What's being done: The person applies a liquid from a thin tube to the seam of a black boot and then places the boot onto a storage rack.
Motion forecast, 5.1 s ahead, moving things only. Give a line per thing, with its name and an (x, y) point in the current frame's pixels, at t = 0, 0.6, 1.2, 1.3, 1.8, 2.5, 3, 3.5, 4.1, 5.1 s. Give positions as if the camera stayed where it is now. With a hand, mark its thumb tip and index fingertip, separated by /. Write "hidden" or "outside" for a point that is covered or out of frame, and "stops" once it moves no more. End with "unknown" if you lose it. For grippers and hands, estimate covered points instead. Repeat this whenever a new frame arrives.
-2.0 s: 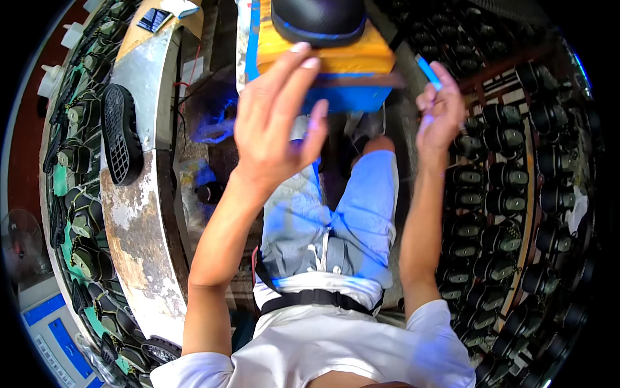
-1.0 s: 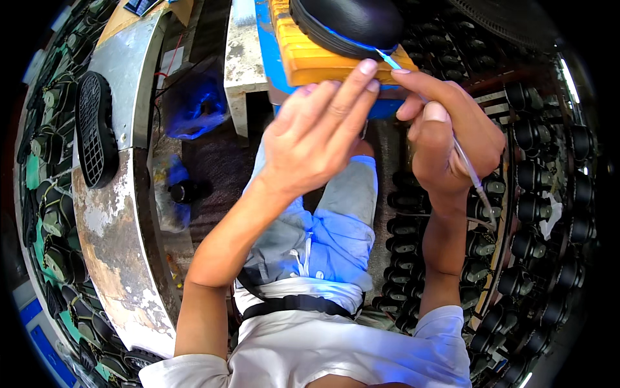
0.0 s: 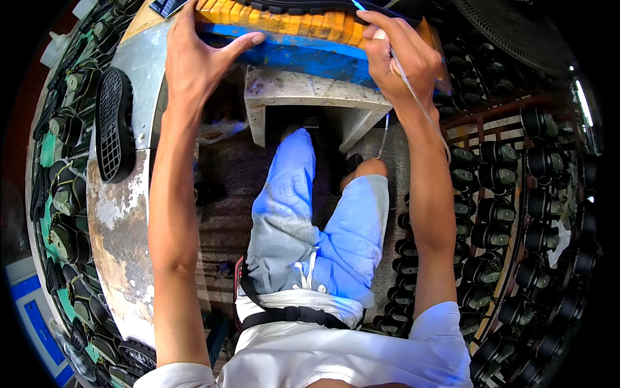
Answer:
blue-tipped applicator with thin tube: (369, 17) (405, 58) (330, 21) (337, 17) (418, 39) (485, 86) (426, 31) (443, 74) (460, 160) hidden
yellow and blue turntable block: (315, 34) (358, 67) (323, 42) (326, 42) (336, 42) (325, 45) (334, 55) (318, 47) stops
black rubber sole: (300, 7) (356, 42) (348, 10) (355, 11) (358, 10) (342, 20) (354, 15) (343, 1) outside outside
black boot on green last: (348, 11) (377, 14) outside outside (380, 0) outside outside outside (320, 113) hidden
left hand: (257, 39)/(192, 1) (322, 60)/(322, 30) (197, 42)/(208, 27) (199, 35)/(211, 21) (194, 19)/(210, 6) (215, 42)/(217, 31) outside unknown
right hand: (378, 28)/(359, 12) (422, 80)/(400, 55) (344, 40)/(325, 21) (346, 37)/(332, 16) (424, 62)/(418, 40) (487, 100)/(481, 60) (354, 36)/(402, 20) (357, 31)/(386, 6) (475, 186)/(429, 153) (579, 138)/(568, 106)

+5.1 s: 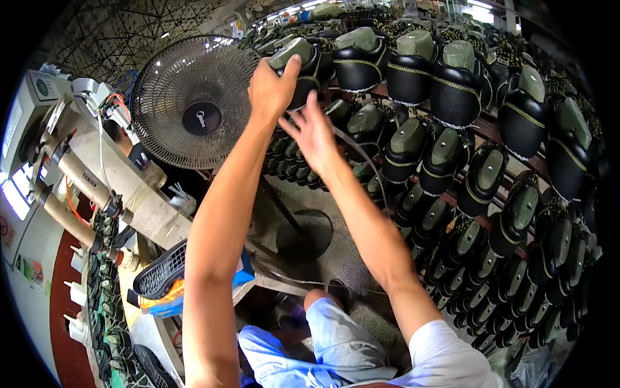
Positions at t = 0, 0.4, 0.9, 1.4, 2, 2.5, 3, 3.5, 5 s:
black rubber sole: (162, 271) (162, 271) (162, 271) (162, 271) (175, 264) (173, 282) stops
black boot on green last: (296, 68) (322, 60) (273, 86) (273, 86) hidden hidden hidden hidden hidden
black boot on green last: (336, 113) (336, 113) (312, 160) (219, 340) (140, 278) (156, 265) stops
left hand: (299, 57)/(276, 64) (303, 45)/(296, 32) outside/(352, 380) (178, 324)/(162, 293) (146, 309)/(114, 282) (157, 295)/(139, 268) (139, 296)/(133, 269) (149, 303)/(136, 271) (152, 305)/(135, 273)
right hand: (311, 94)/(295, 92) (336, 134)/(329, 149) (312, 170)/(306, 175) (299, 342)/(280, 309) (197, 261)/(192, 229) (200, 260)/(192, 232) (202, 255)/(195, 232) (203, 255)/(196, 231) (192, 248)/(196, 233)

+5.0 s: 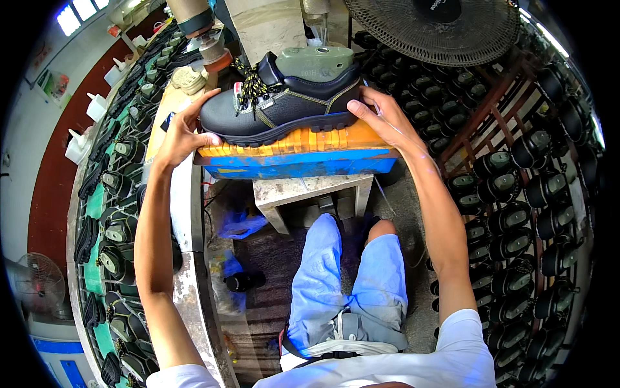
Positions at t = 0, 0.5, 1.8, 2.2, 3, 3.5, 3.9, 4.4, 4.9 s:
blue-tipped applicator with thin tube: hidden hidden (352, 188) (283, 174) (345, 152) (287, 149) (324, 117) (395, 130) (362, 137)
yellow and blue turntable block: (298, 148) (298, 148) (322, 159) (285, 169) (321, 155) (300, 149) (306, 137) (315, 136) (301, 136)
black rubber sole: (286, 130) (285, 129) (313, 160) (264, 171) (297, 134) (291, 130) (303, 112) (319, 112) (289, 128)
black boot on green last: (281, 97) (278, 97) (337, 111) (277, 127) (317, 86) (291, 89) (302, 86) (311, 80) (279, 91)
left hand: (222, 143)/(218, 91) (218, 146)/(212, 100) (378, 223)/(383, 201) (233, 210)/(232, 199) (264, 155)/(246, 136) (210, 184)/(216, 170) (206, 166)/(209, 149) (208, 124)/(215, 119) (249, 208)/(245, 192)
right hand: (347, 105)/(345, 91) (381, 96)/(370, 78) (371, 202)/(354, 189) (306, 183)/(288, 174) (362, 165)/(345, 153) (309, 163)/(289, 154) (340, 133)/(326, 122) (409, 140)/(398, 129) (343, 163)/(339, 144)

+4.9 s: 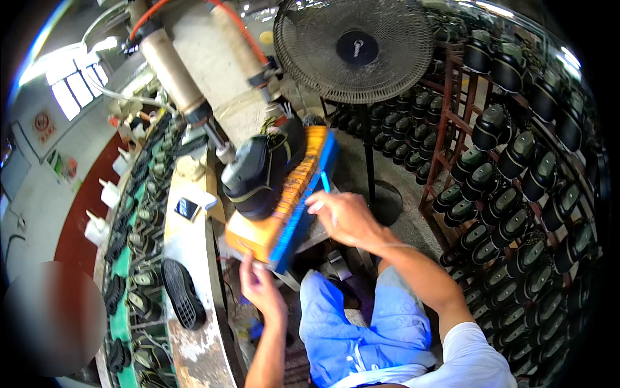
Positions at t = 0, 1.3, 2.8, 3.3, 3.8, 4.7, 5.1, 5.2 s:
blue-tipped applicator with thin tube: (327, 185) hidden hidden (383, 263) (327, 150) hidden hidden hidden
black boot on green last: (263, 167) (386, 219) (468, 105) hidden hidden hidden hidden hidden
black boot on green last: (518, 155) (518, 155) (505, 170) (339, 286) (241, 183) (257, 171) (261, 173) (270, 168)
left hand: (257, 262)/(252, 251) (382, 233)/(404, 222) (218, 344)/(224, 325) (289, 256)/(294, 226) (226, 226)/(193, 184) (222, 204)/(220, 169) (228, 211)/(217, 174) (247, 209)/(221, 183)
right hand: (317, 209)/(312, 196) (397, 269)/(390, 240) (502, 185)/(488, 182) (398, 309)/(383, 276) (310, 186)/(310, 155) (314, 177)/(314, 155) stops

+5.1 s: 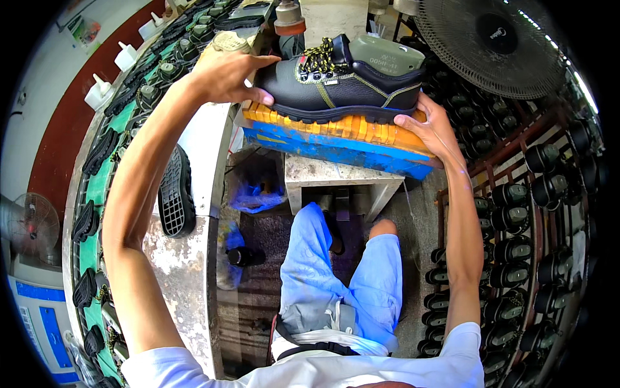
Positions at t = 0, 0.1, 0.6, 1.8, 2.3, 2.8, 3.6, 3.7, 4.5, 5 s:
blue-tipped applicator with thin tube: hidden hidden hidden hidden hidden (459, 134) (402, 186) (400, 177) (334, 128) (405, 128)
yellow and blue turntable block: (337, 139) (337, 139) (337, 139) (337, 139) (337, 139) (342, 134) (355, 152) (361, 151) (331, 139) (337, 134)
black rubber sole: (339, 114) (354, 114) (350, 113) (341, 108) (343, 108) (337, 110) (363, 155) (366, 151) (322, 125) (340, 105)
black boot on green last: (341, 81) (357, 80) (361, 84) (348, 82) (352, 82) (336, 82) (369, 200) (368, 187) (321, 105) (346, 84)
left hand: (271, 106)/(272, 57) (298, 114)/(274, 69) (305, 104)/(293, 58) (265, 104)/(273, 53) (266, 90)/(268, 54) (273, 104)/(265, 70) (404, 223)/(413, 201) (407, 222)/(414, 202) (269, 144)/(245, 126) (277, 118)/(245, 85)
right hand: (394, 119)/(400, 94) (396, 117)/(401, 90) (389, 122)/(398, 94) (399, 102)/(396, 89) (397, 104)/(397, 89) (464, 137)/(455, 121) (423, 207)/(407, 188) (417, 198)/(403, 181) (351, 140)/(335, 128) (415, 141)/(404, 129)

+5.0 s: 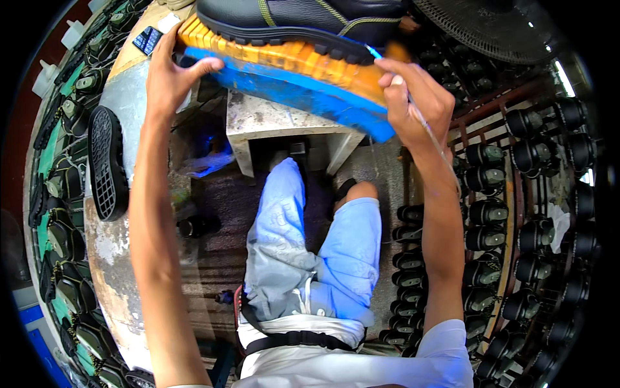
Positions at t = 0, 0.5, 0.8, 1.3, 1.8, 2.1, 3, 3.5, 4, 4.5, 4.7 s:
blue-tipped applicator with thin tube: (381, 60) (324, 79) (294, 47) (388, 58) (460, 83) (356, 63) hidden hidden hidden hidden (415, 231)
yellow and blue turntable block: (291, 76) (288, 90) (304, 70) (314, 71) (302, 70) (293, 60) (378, 94) stops
black rubber sole: (295, 38) (288, 71) (318, 38) (322, 38) (310, 45) (271, 58) (281, 30) (287, 17) stops
black boot on green last: (305, 14) (297, 26) (310, 6) (324, 13) (316, 13) outside (504, 105) (518, 190) (534, 189) stops
black boot on green last: hidden hidden hidden hidden hidden (526, 257) (526, 257) (526, 257) (530, 258) (448, 270) (373, 247)
left hand: (218, 59)/(181, 26) (212, 123)/(215, 115) (177, 77)/(190, 63) (178, 60)/(191, 51) (181, 56)/(186, 45) (247, 146)/(239, 120) (424, 97)/(507, 47) (513, 203)/(527, 176) (525, 278)/(541, 252) (424, 278)/(473, 268) (387, 218)/(445, 212)
right hand: (394, 77)/(380, 61) (350, 100)/(328, 79) (314, 69)/(297, 50) (398, 82)/(388, 61) (469, 112)/(459, 82) (328, 90)/(341, 64) (430, 103)/(395, 67) (504, 218)/(505, 191) (485, 255)/(487, 236) (456, 285)/(449, 258) (415, 262)/(392, 232)

